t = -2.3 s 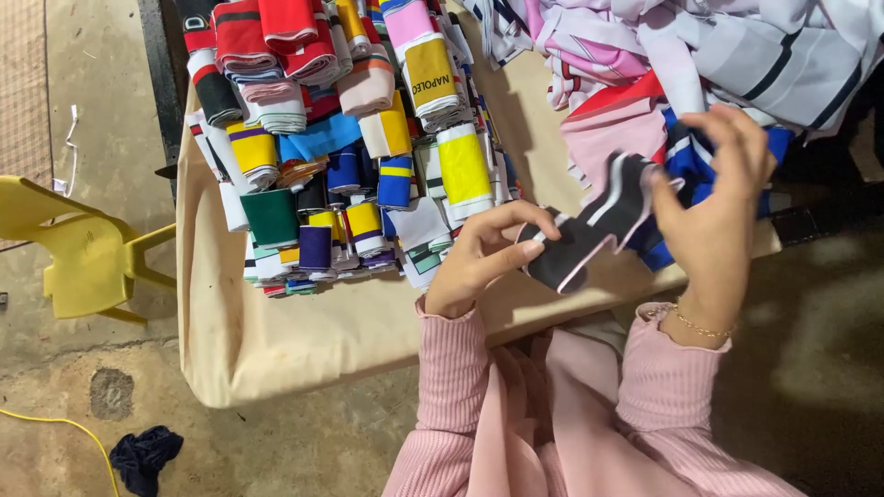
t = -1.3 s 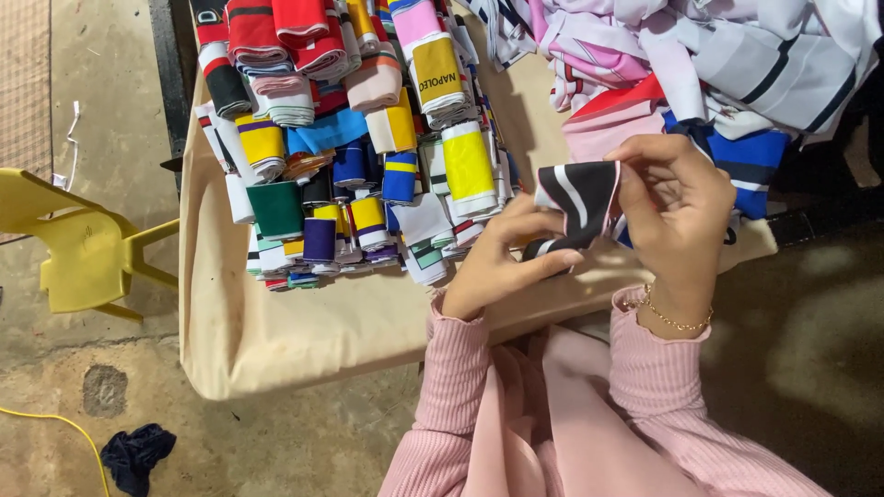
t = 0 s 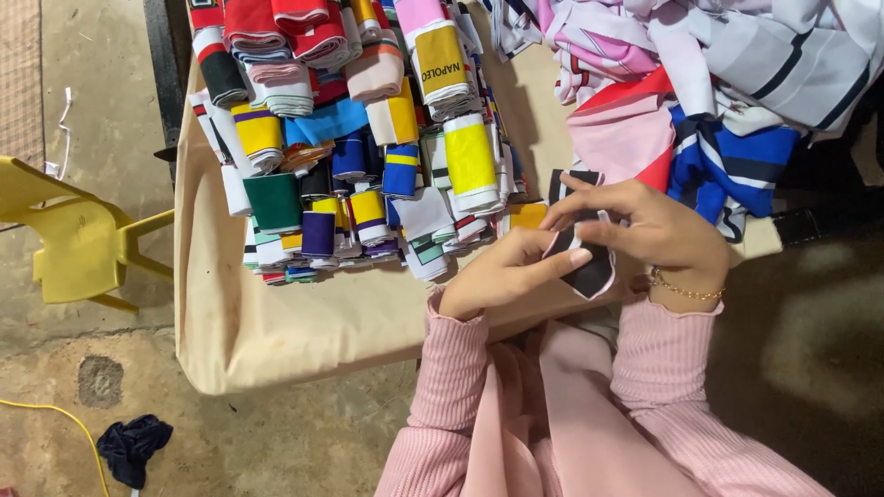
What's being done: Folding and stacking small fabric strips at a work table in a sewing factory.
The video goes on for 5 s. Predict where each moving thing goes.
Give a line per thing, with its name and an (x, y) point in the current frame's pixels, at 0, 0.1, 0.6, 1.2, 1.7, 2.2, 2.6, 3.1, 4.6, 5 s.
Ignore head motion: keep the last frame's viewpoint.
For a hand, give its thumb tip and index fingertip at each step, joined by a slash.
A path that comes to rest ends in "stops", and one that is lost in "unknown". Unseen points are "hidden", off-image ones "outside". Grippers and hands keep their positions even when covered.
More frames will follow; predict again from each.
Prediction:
black fabric strip with white stripe: (583, 251) (579, 253) (566, 229) (571, 243) (574, 238) (569, 232) (565, 230) (552, 213) (572, 243) (582, 239)
left hand: (585, 257)/(563, 285) (582, 250)/(564, 271) (563, 236)/(556, 223) (567, 244)/(571, 196) (566, 235)/(567, 187) (554, 222)/(558, 169) (538, 210)/(543, 153) (455, 176)/(438, 148) (547, 219)/(540, 170) (566, 282)/(581, 259)
right hand: (577, 230)/(549, 225) (570, 207)/(554, 230) (583, 230)/(589, 225) (573, 266)/(605, 262) (588, 239)/(599, 239) (566, 242)/(585, 251) (570, 232)/(584, 240) (617, 242)/(622, 244) (565, 219)/(565, 150) (564, 205)/(583, 136)

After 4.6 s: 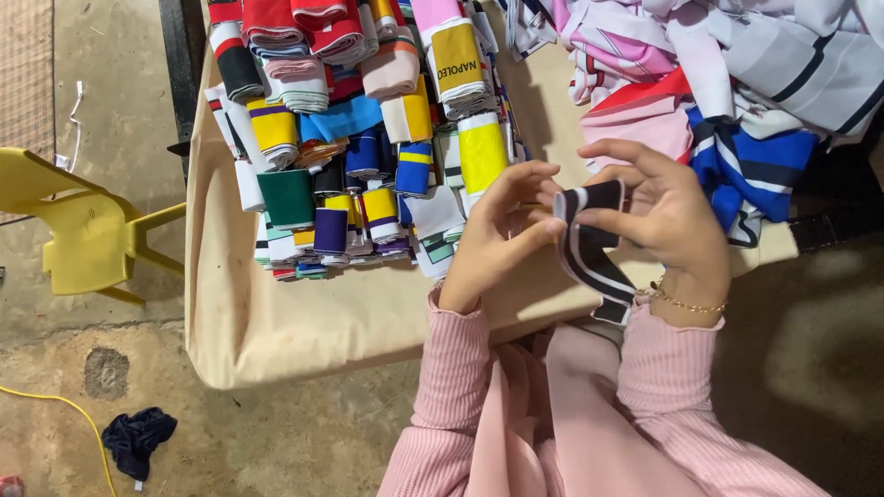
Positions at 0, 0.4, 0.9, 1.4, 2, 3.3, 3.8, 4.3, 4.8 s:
black fabric strip with white stripe: (586, 246) (596, 242) (570, 249) (550, 234) stops
left hand: (562, 221)/(556, 172) (578, 285)/(594, 262) (583, 226)/(585, 216) (547, 200)/(539, 173) (532, 202)/(532, 176) (539, 202)/(537, 178) (543, 203)/(539, 178) stops
right hand: (579, 222)/(580, 152) (579, 208)/(600, 138) (578, 212)/(586, 137) (567, 196)/(556, 140) (568, 194)/(567, 186) (556, 205)/(564, 185) (566, 189)/(567, 180) (563, 194)/(565, 183) (563, 198)/(565, 185)

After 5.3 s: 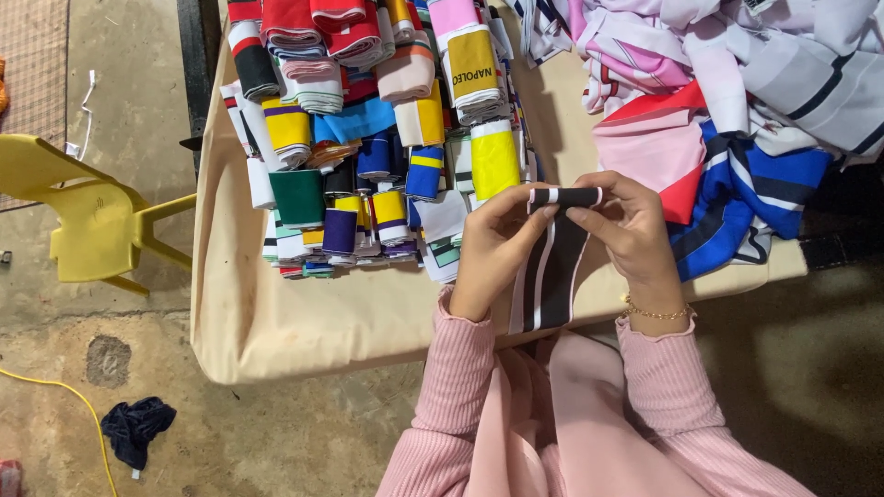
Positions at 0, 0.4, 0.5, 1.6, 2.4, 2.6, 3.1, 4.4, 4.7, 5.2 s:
black fabric strip with white stripe: (554, 251) (555, 249) (555, 249) (555, 257) (550, 252) (551, 249) (565, 224) (563, 221) stops
left hand: (555, 210)/(549, 182) (553, 209)/(548, 181) (552, 211)/(547, 182) (551, 217)/(553, 188) (542, 202)/(546, 180) (539, 199)/(537, 166) (569, 222)/(556, 158) (549, 202)/(544, 168) (542, 198)/(534, 165) (560, 204)/(544, 166)
right hand: (572, 210)/(576, 190) (573, 207)/(580, 178) (574, 206)/(578, 175) (571, 212)/(574, 199) (560, 222)/(575, 165) (562, 222)/(581, 169) (586, 199)/(611, 166) (575, 209)/(599, 170) (572, 209)/(578, 142) (567, 207)/(584, 153)

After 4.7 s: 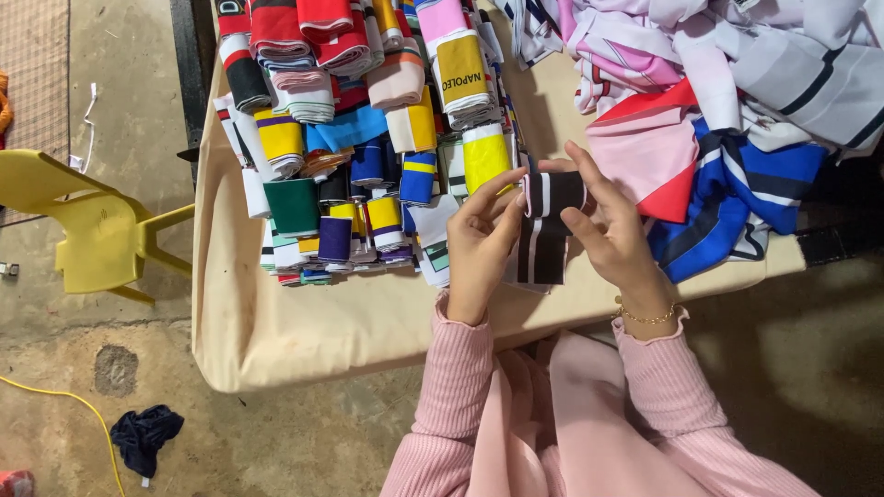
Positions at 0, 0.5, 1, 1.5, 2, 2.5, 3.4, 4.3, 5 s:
black fabric strip with white stripe: (550, 218) (553, 218) (555, 217) (571, 207) (558, 214) (554, 213) (565, 205) (561, 217) (572, 218)
left hand: (534, 200)/(525, 167) (551, 205)/(535, 168) (547, 203)/(526, 158) (567, 229)/(551, 175) (541, 209)/(543, 186) (538, 205)/(532, 180) (547, 212)/(539, 174) (537, 211)/(544, 194) (548, 222)/(550, 196)
right hand: (563, 211)/(567, 144) (559, 208)/(574, 154) (568, 206)/(568, 193) (587, 189)/(591, 173) (577, 192)/(571, 199) (600, 195)/(577, 161) (573, 205)/(580, 188) (592, 212)/(573, 206) (570, 225)/(572, 197)

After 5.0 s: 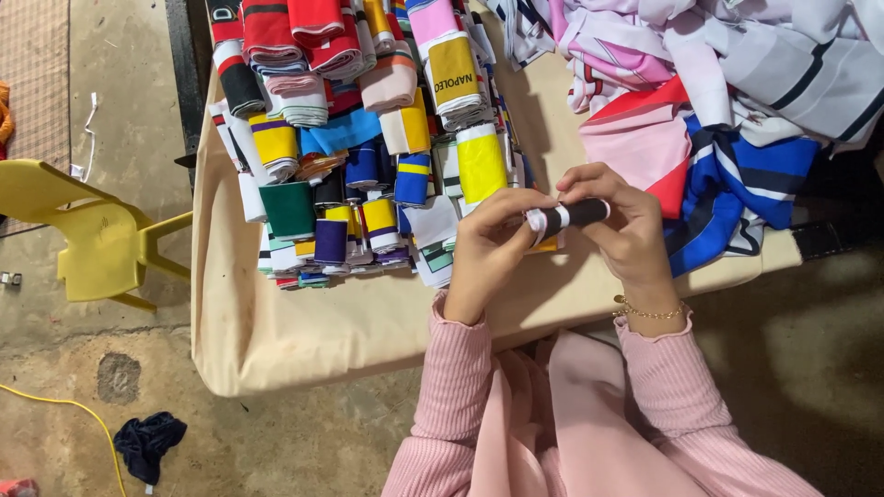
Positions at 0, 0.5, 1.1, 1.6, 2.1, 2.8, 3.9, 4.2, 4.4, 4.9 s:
black fabric strip with white stripe: (568, 217) (572, 208) (541, 226) (539, 222) (532, 222) (532, 223) (539, 229) stops
blue fabric roll with yellow stripe: (412, 179) (412, 179) (412, 179) (412, 179) (412, 179) (412, 179) (412, 179) (412, 178) (410, 179) (475, 182)
left hand: (544, 221)/(545, 195) (475, 203)/(488, 188) (527, 247)/(524, 224) (521, 245)/(522, 224) (485, 221)/(491, 199) (458, 202)/(461, 179) (422, 189)/(395, 156) (423, 196)/(396, 157) (417, 199)/(400, 164) (480, 188)/(456, 154)
right hand: (566, 223)/(567, 195) (580, 204)/(593, 188) (540, 224)/(540, 202) (538, 246)/(547, 233) (541, 249)/(553, 224) (545, 214)/(557, 194) (492, 157)/(496, 155) (493, 156)/(495, 155) (495, 149)/(497, 147) (482, 184)/(465, 150)

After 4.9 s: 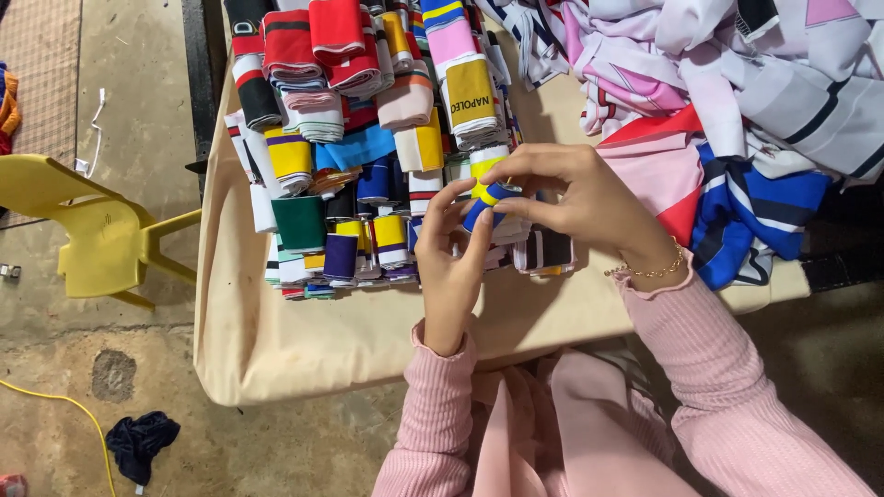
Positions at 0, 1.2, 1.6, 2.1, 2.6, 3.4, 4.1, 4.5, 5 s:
blue fabric roll with yellow stripe: (488, 204) (500, 214) (510, 223) (517, 220) (521, 219) (518, 210) (512, 213) (519, 204) (522, 207)
left hand: (491, 210)/(469, 175) (499, 223)/(484, 192) (512, 233)/(500, 199) (513, 235)/(514, 212) (513, 234)/(503, 202) (521, 233)/(503, 194) (498, 224)/(493, 193) (498, 224)/(500, 204) (515, 233)/(485, 200)
right hand: (494, 207)/(480, 174) (518, 222)/(512, 200) (521, 223)/(524, 208) (530, 213)/(512, 187) (526, 203)/(524, 190) (528, 188)/(528, 176) (517, 232)/(508, 206) (529, 192)/(517, 166) (528, 201)/(521, 186)

